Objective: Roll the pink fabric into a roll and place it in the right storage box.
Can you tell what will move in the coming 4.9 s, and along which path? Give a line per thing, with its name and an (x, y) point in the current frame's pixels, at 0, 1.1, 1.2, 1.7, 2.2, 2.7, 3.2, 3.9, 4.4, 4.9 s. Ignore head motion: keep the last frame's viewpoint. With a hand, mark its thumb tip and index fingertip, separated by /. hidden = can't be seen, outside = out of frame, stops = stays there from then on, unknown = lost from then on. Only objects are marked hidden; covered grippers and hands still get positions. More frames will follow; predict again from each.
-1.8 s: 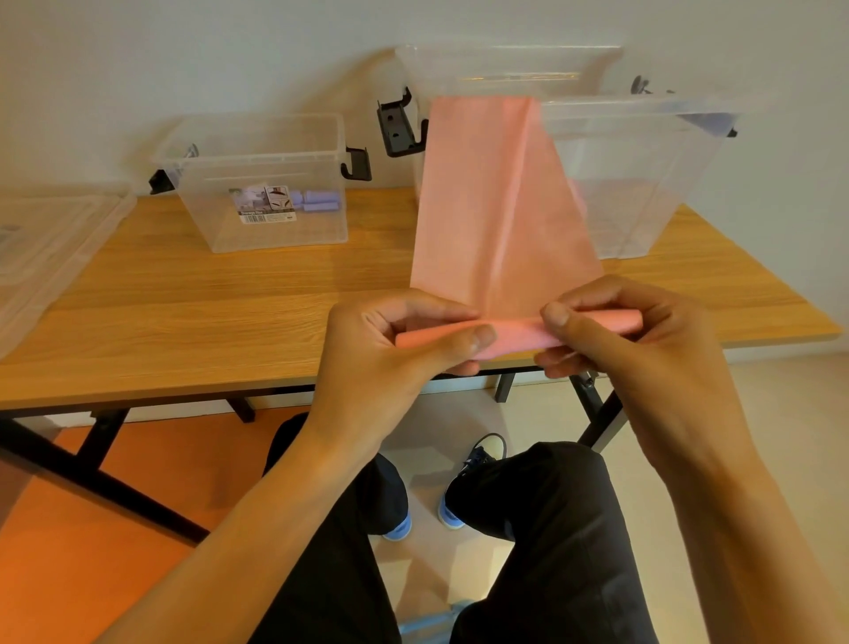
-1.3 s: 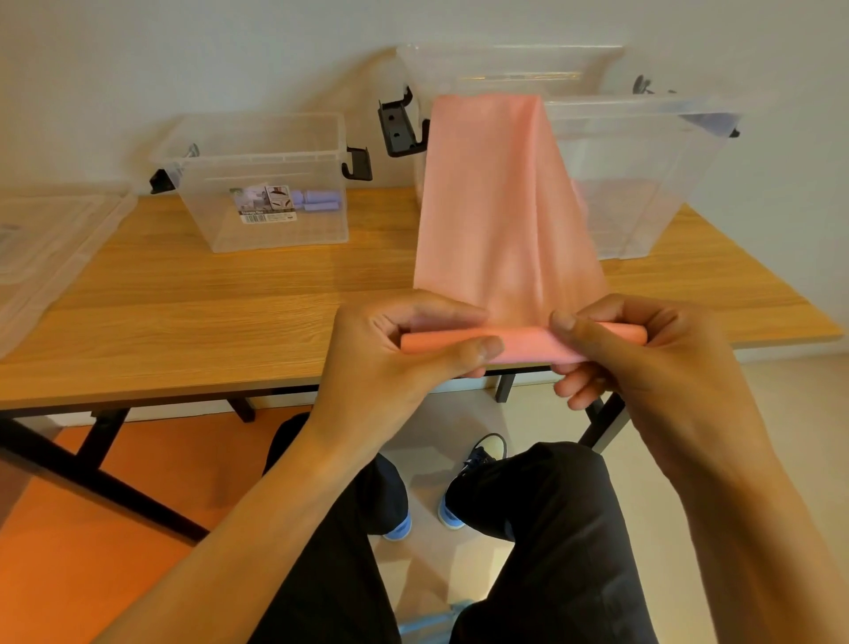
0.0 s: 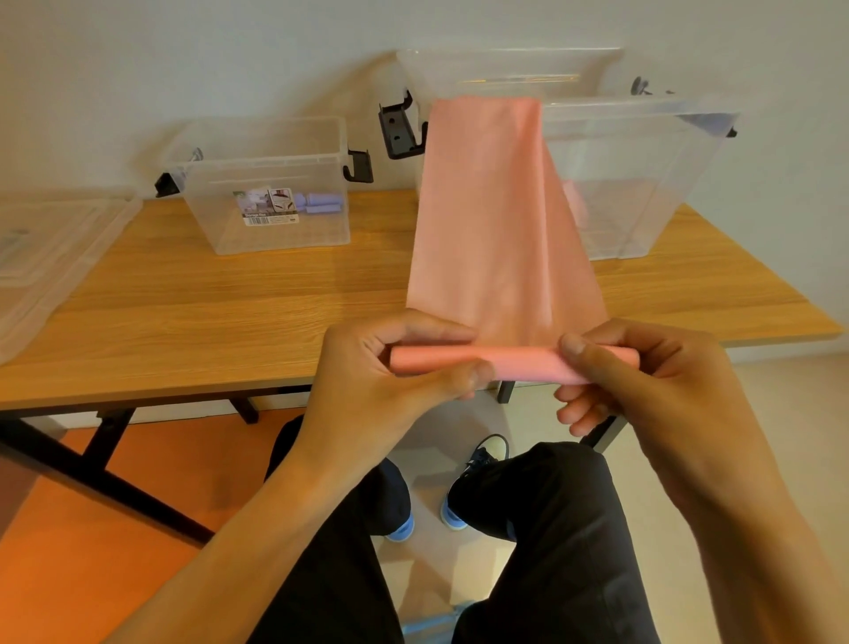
left hand: (487, 370)/(477, 330) (478, 378)/(472, 342) (476, 367)/(474, 349) (475, 355)/(471, 344) (477, 352)/(474, 344) (486, 361)/(482, 342) (489, 361)/(470, 340) (492, 361)/(485, 328) (482, 369)/(473, 350) (476, 346)/(479, 337)
right hand: (569, 346)/(555, 360) (572, 342)/(551, 361) (565, 349)/(544, 333) (538, 358)/(527, 322) (538, 362)/(530, 329) (548, 353)/(536, 324) (554, 371)/(557, 343) (571, 345)/(568, 357) (550, 351)/(537, 321) (577, 353)/(562, 326)

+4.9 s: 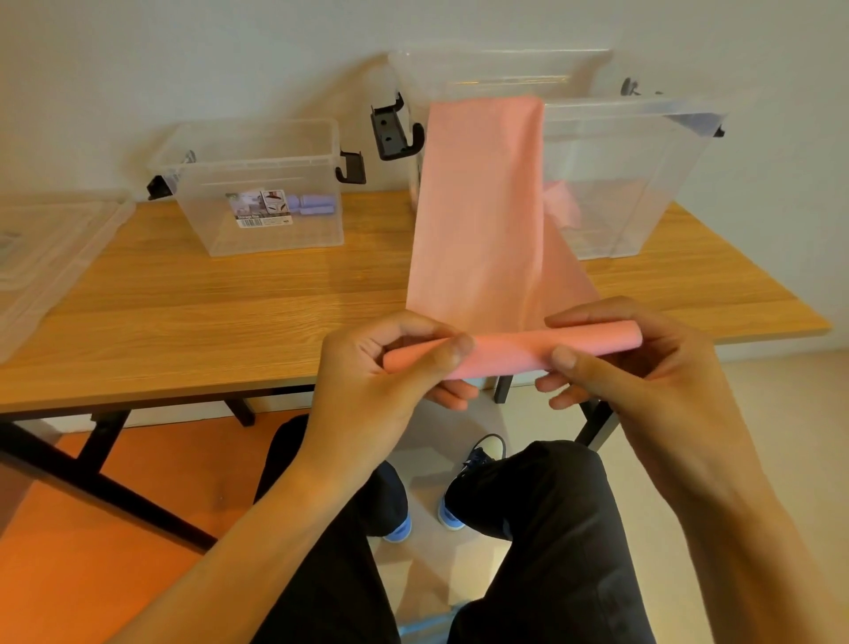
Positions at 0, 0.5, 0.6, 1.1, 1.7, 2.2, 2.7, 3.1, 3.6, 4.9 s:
pink fabric strip: (494, 266) (491, 262) (494, 263) (546, 97) outside outside (512, 222) (511, 231) (525, 229) (530, 223)
left hand: (465, 344)/(468, 335) (471, 353)/(471, 350) (473, 352)/(473, 351) (512, 40)/(512, 31) outside outside (460, 277)/(478, 283) (480, 296)/(483, 293) (480, 307)/(483, 286) (492, 305)/(497, 279)
right hand: (563, 350)/(550, 323) (557, 351)/(555, 299) (560, 347)/(554, 317) (624, 8)/(601, 56) outside outside (571, 291)/(559, 282) (560, 301)/(554, 276) (572, 304)/(561, 291) (582, 281)/(568, 291)

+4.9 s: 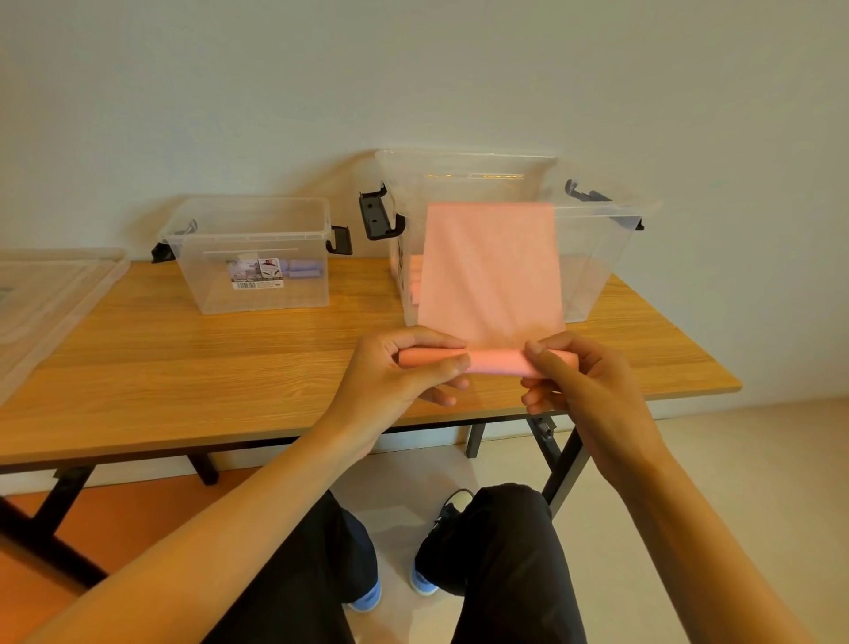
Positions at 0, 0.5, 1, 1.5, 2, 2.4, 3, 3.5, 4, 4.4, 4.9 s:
pink fabric strip: (491, 300) (490, 300) (497, 295) (506, 294) (506, 295) (502, 293) (515, 59) outside outside outside (461, 179)
left hand: (461, 366)/(465, 344) (463, 364)/(466, 344) (463, 356)/(469, 344) (471, 351)/(474, 334) (475, 347)/(476, 335) (474, 347)/(476, 330) outside outside outside outside (413, 121)/(412, 117)
right hand: (533, 347)/(523, 354) (531, 351)/(519, 348) (530, 361)/(525, 345) (547, 348)/(541, 340) (543, 354)/(536, 344) (541, 352)/(535, 342) outside outside outside outside (543, 94)/(528, 123)

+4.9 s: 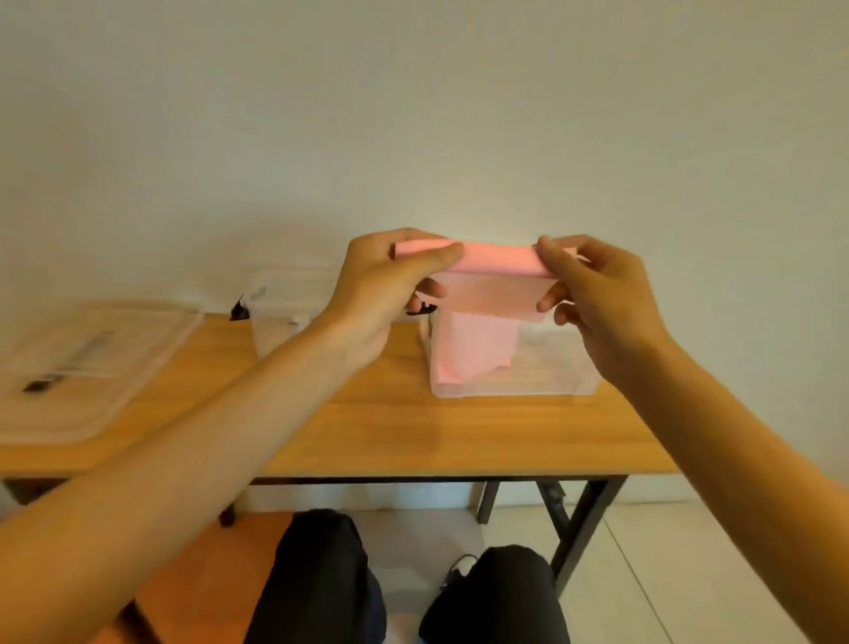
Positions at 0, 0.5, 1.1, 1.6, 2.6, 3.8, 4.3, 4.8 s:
pink fabric strip: (484, 292) (486, 401) (487, 402) (487, 398) (487, 393) (493, 387) (496, 385) (503, 387)
left hand: (454, 256)/(453, 251) (457, 466)/(460, 445) (460, 466)/(462, 460) (459, 454)/(466, 447) (465, 453)/(469, 436) (463, 445)/(466, 429) (465, 434)/(468, 428) (474, 439)/(476, 428)
right hand: (543, 242)/(534, 256) (532, 465)/(524, 456) (528, 463)/(516, 460) (531, 466)/(523, 445) (529, 440)/(520, 442) (532, 442)/(526, 431) (533, 445)/(530, 426) (539, 442)/(532, 435)

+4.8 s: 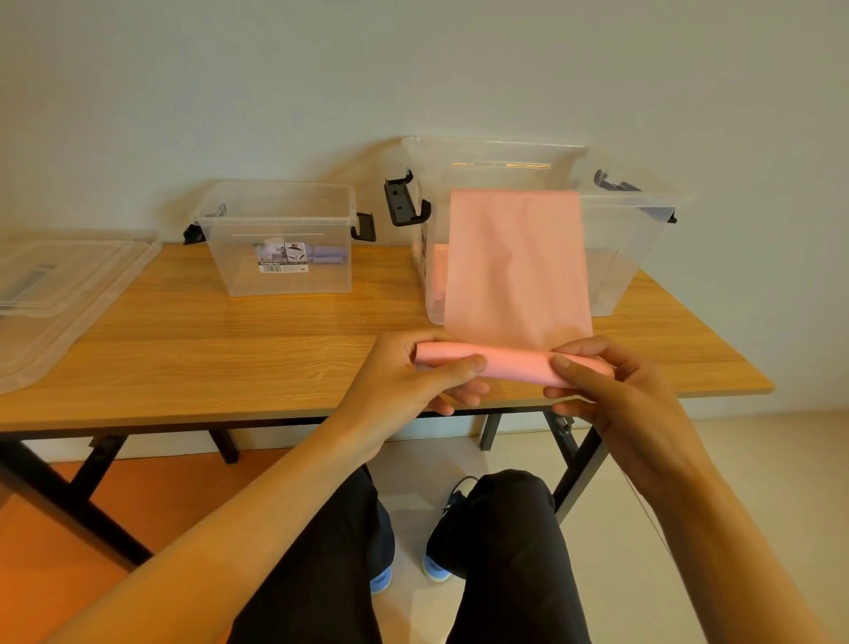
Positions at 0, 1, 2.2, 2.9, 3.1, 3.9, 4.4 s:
left hand: (481, 364)/(482, 351) (472, 374)/(472, 355) (481, 364)/(480, 360) (491, 370)/(491, 351) (491, 366)/(487, 346) (485, 362)/(478, 344) (487, 356)/(479, 330)
right hand: (561, 365)/(552, 356) (548, 374)/(544, 362) (553, 373)/(549, 350) (563, 362)/(556, 353) (559, 362)/(555, 360) (542, 377)/(541, 357) (552, 377)/(549, 361)

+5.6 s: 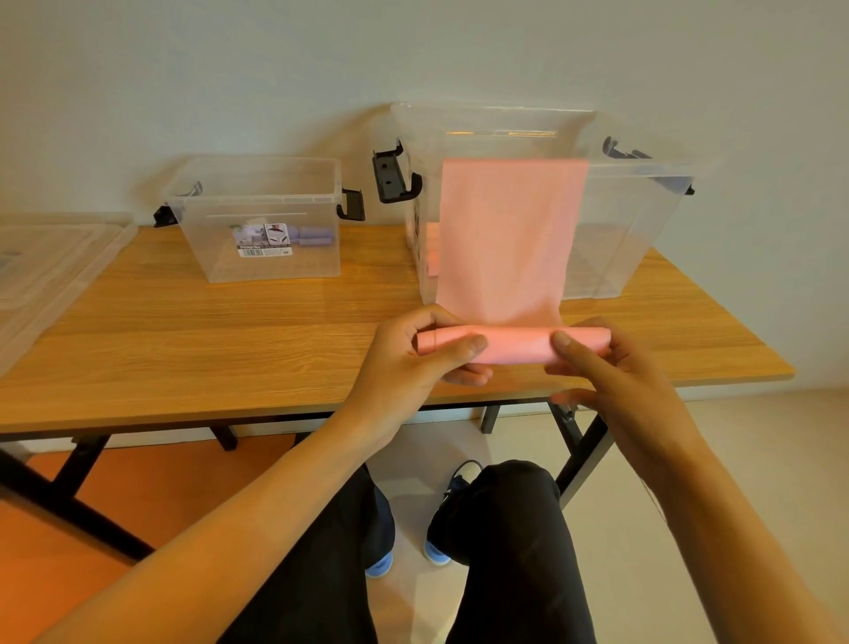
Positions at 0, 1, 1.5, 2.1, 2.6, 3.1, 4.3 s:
pink fabric strip: (509, 275) (506, 280) (508, 281) (508, 283) (505, 284) (506, 285) (559, 32)
left hand: (478, 345)/(473, 337) (468, 344)/(470, 335) (476, 352)/(480, 335) (480, 364)/(479, 336) (475, 356)/(482, 335) (478, 369)/(475, 341) outside
right hand: (561, 338)/(549, 339) (554, 353)/(542, 341) (550, 357)/(543, 345) (562, 341)/(545, 341) (553, 353)/(541, 335) (539, 376)/(532, 347) outside

